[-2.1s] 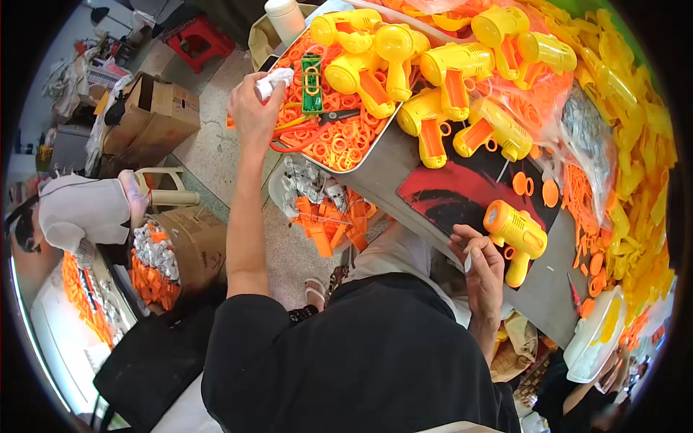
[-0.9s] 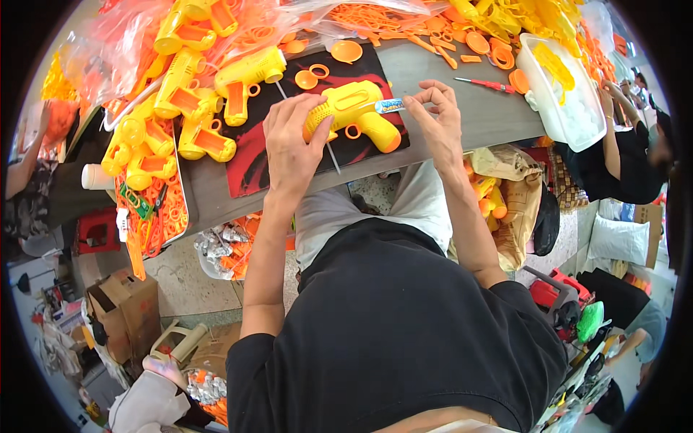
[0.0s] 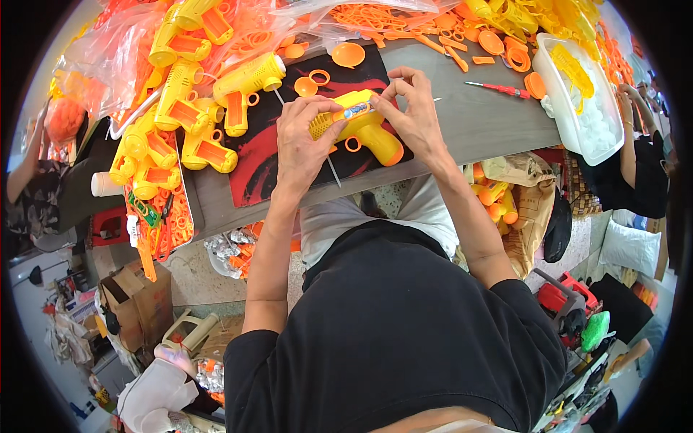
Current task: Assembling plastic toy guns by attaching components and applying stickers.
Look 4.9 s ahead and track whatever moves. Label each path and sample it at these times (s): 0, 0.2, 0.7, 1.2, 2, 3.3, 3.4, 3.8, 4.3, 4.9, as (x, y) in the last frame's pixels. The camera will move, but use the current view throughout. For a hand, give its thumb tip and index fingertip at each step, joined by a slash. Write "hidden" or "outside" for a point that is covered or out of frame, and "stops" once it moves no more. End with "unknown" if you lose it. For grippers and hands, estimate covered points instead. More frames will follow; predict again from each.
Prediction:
yellow toy gun: (357, 119) (358, 119) (353, 121) (355, 118) (434, 209) hidden hidden hidden hidden hidden
yellow toy gun: (248, 83) (248, 83) (248, 83) (248, 83) hidden (257, 77) (255, 77) (249, 83) (262, 109) (317, 109)
wide orange nozzle collar: (516, 57) (516, 57) (516, 57) (516, 57) (516, 57) (516, 57) (516, 57) (514, 51) (382, 104) (387, 68)
left hand: (339, 124)/(335, 109) (345, 123)/(339, 111) (345, 125)/(336, 112) (345, 123)/(338, 111) (416, 228)/(417, 189) (253, 94)/(251, 57) (252, 93)/(252, 54) (247, 102)/(241, 59) (284, 118)/(254, 87) (341, 134)/(318, 89)
right hand: (375, 101)/(386, 102) (372, 101)/(383, 101) (370, 128)/(349, 119) (370, 88)/(363, 77) (429, 222)/(430, 179) (426, 117)/(426, 103) (428, 115)/(428, 102) (503, 63)/(508, 60) (388, 93)/(379, 94) (393, 85)/(378, 54)

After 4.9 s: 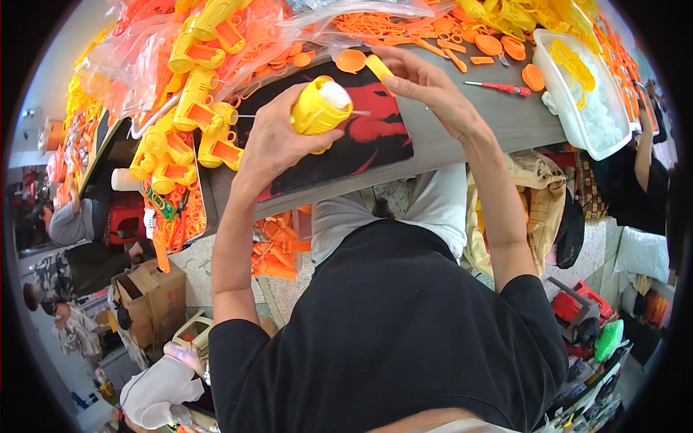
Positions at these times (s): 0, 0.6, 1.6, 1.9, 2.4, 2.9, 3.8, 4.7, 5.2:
yellow toy gun: (318, 109) (369, 89) (369, 102) (383, 156) (291, 153) (319, 82) (327, 110) (309, 124) (305, 125)
wide orange nozzle collar: (380, 69) (393, 70) (388, 91) (403, 160) (274, 103) (283, 58) (288, 92) hidden hidden
large orange dome cap: (350, 61) (350, 61) (350, 61) (350, 61) (350, 61) (350, 61) (350, 61) (370, 68) (380, 72)
left hand: (340, 131)/(319, 92) (384, 118)/(365, 81) (379, 132)/(378, 60) (381, 176)/(400, 128) (260, 139)/(293, 105) (277, 79)/(295, 55) (306, 139)/(247, 111) (330, 141)/(299, 117) (325, 144)/(286, 111)
right hand: (387, 84)/(374, 57) (385, 87)/(370, 58) (383, 82)/(379, 71) (371, 111)/(363, 121) (422, 39)/(430, 34) (377, 79)/(386, 68) (336, 149)/(344, 94) (379, 72)/(374, 67) (471, 83)/(469, 73)

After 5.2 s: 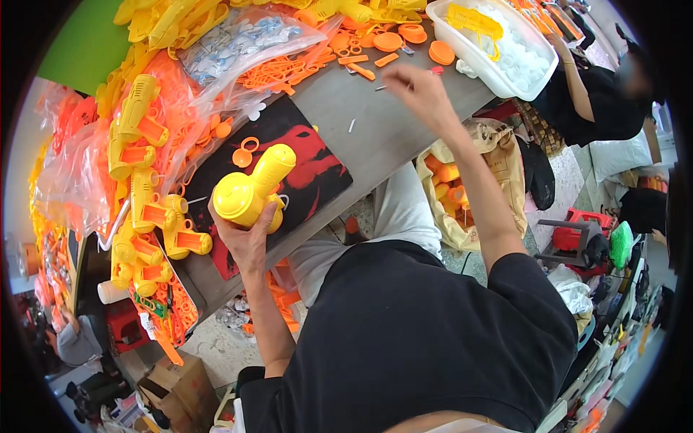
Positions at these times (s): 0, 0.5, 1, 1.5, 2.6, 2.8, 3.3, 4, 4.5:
yellow toy gun: (247, 195) (266, 180) (311, 169) (290, 173) (320, 198) (314, 197) (226, 247) (256, 219) (305, 207)
large orange dome cap: (296, 117) (305, 119) (317, 121) (273, 160) hidden hidden hidden hidden hidden
small orange cap: (241, 157) (241, 157) (241, 157) (241, 157) (241, 157) (241, 157) (242, 148) (301, 170) hidden
left hand: (273, 203)/(228, 186) (291, 194)/(249, 180) (331, 179)/(287, 159) (312, 179)/(268, 164) (333, 201)/(312, 167) (333, 200)/(311, 170) (245, 240)/(198, 232) (266, 215)/(225, 186) (314, 224)/(279, 180)
right hand: (386, 89)/(381, 80) (394, 37)/(385, 36) (314, 91)/(305, 105) (280, 148)/(272, 141) (268, 169)/(280, 177) (265, 167)/(277, 177) (239, 145)/(232, 139) (269, 148)/(246, 159) (298, 150)/(306, 183)

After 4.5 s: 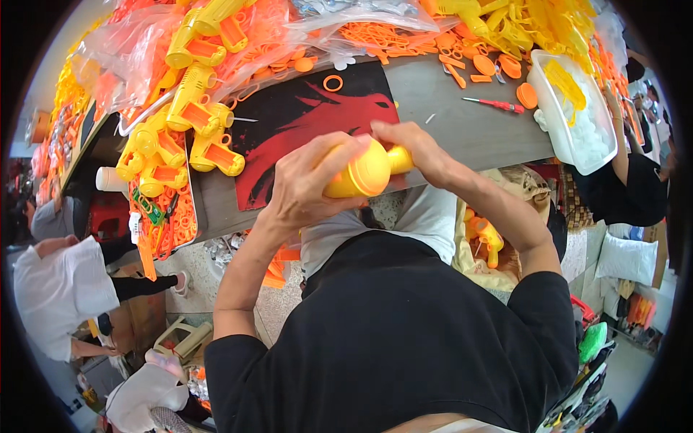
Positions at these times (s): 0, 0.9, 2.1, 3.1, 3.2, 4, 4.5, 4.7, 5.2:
yellow toy gun: (363, 170) (275, 159) (328, 144) (347, 187) (286, 155) (295, 158) (294, 160) (291, 156) (311, 145)
wide orange nozzle collar: hidden (246, 126) (312, 117) hidden hidden (269, 142) (265, 136) (260, 122) (284, 114)
small orange cap: hidden hidden (374, 203) (372, 233) (302, 195) (305, 198) (311, 218) (307, 212) (363, 182)
thin orange ring: (332, 83) (327, 104) (334, 139) hidden hidden hidden hidden hidden hidden
left hand: (364, 190)/(359, 132) (262, 135)/(252, 125) (348, 136)/(294, 93) (328, 140)/(312, 121) (273, 119)/(290, 114) (255, 157)/(266, 132) (256, 149)/(267, 128) (253, 135)/(269, 120) (297, 120)/(271, 105)
right hand: (378, 114)/(368, 148) (333, 112)/(335, 98) (347, 131)/(349, 103) (363, 176)/(352, 150) (380, 212)/(374, 196) (346, 196)/(348, 197) (370, 195)/(370, 192) (359, 188)/(360, 184) (383, 196)/(385, 161)

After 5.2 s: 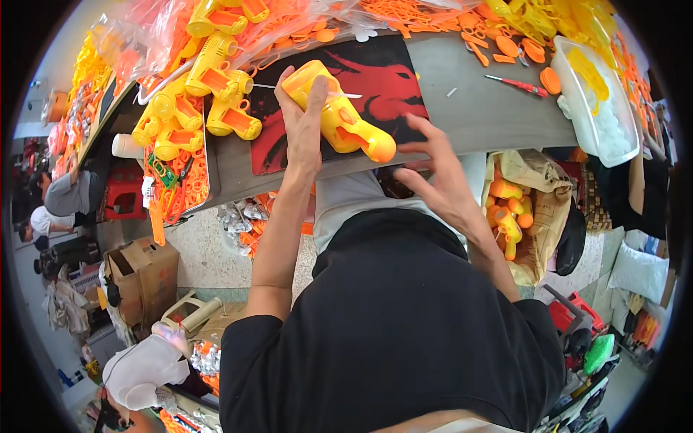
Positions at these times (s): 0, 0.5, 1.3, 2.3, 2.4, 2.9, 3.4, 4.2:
yellow toy gun: (330, 108) (344, 102) (370, 100) (362, 107) (366, 107) (367, 107) (363, 109) (377, 98)
wide orange nozzle collar: (304, 77) (365, 71) (408, 87) hidden hidden hidden hidden (416, 88)
small orange cap: (381, 149) (361, 160) (351, 152) (360, 148) stops
left hand: (317, 81)/(292, 70) (337, 111)/(325, 88) (352, 111)/(342, 84) (357, 93)/(352, 83) (361, 94)/(355, 84) (351, 102)/(349, 85) (351, 99)/(349, 83) (333, 45)/(344, 29)
right hand: (402, 163)/(405, 128) (399, 143)/(386, 139) (422, 31)/(421, 26) (368, 86)/(367, 84) (371, 87)/(370, 86) (367, 97)/(364, 90) (365, 90)/(367, 86) (361, 42)/(376, 36)

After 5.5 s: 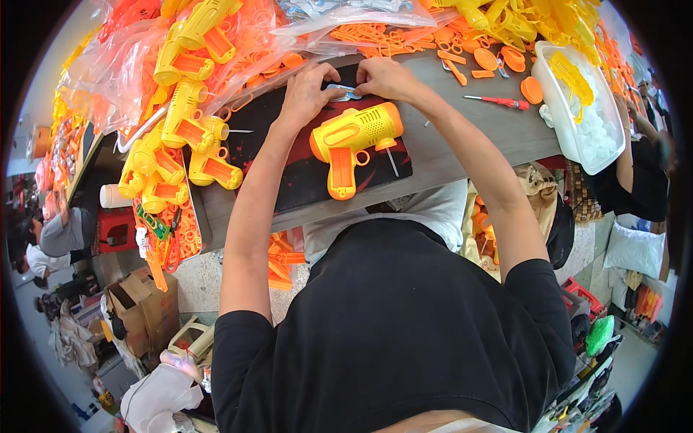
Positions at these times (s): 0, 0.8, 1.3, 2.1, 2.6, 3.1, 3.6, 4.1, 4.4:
yellow toy gun: (354, 135) (354, 135) (354, 135) (352, 135) (354, 134) (351, 136) (353, 137) (351, 134) (333, 131)
large orange dome cap: (317, 144) (317, 144) (317, 144) hidden hidden (317, 142) (317, 143) (319, 130) hidden
small orange cap: (342, 194) (342, 194) (342, 194) (343, 194) (341, 193) (343, 193) (344, 194) (338, 195) (382, 158)
blue and white sticker: (342, 89) (343, 55) (348, 59) (370, 120) (364, 122) (348, 131) (343, 133) (358, 121) hidden
left hand: (339, 92)/(332, 78) (342, 74)/(336, 75) (337, 78)/(333, 74) (338, 134)/(334, 120) (339, 143)/(337, 126) (339, 145)/(331, 130) (340, 146)/(334, 132) (319, 153)/(306, 114) (336, 155)/(312, 103)
right hand: (355, 94)/(361, 86) (346, 71)/(355, 72) (355, 60)/(351, 72) (382, 120)/(389, 116) (380, 119)/(391, 118) (367, 130)/(363, 115) (356, 128)/(354, 110) (363, 139)/(348, 107) (385, 81)/(381, 68)

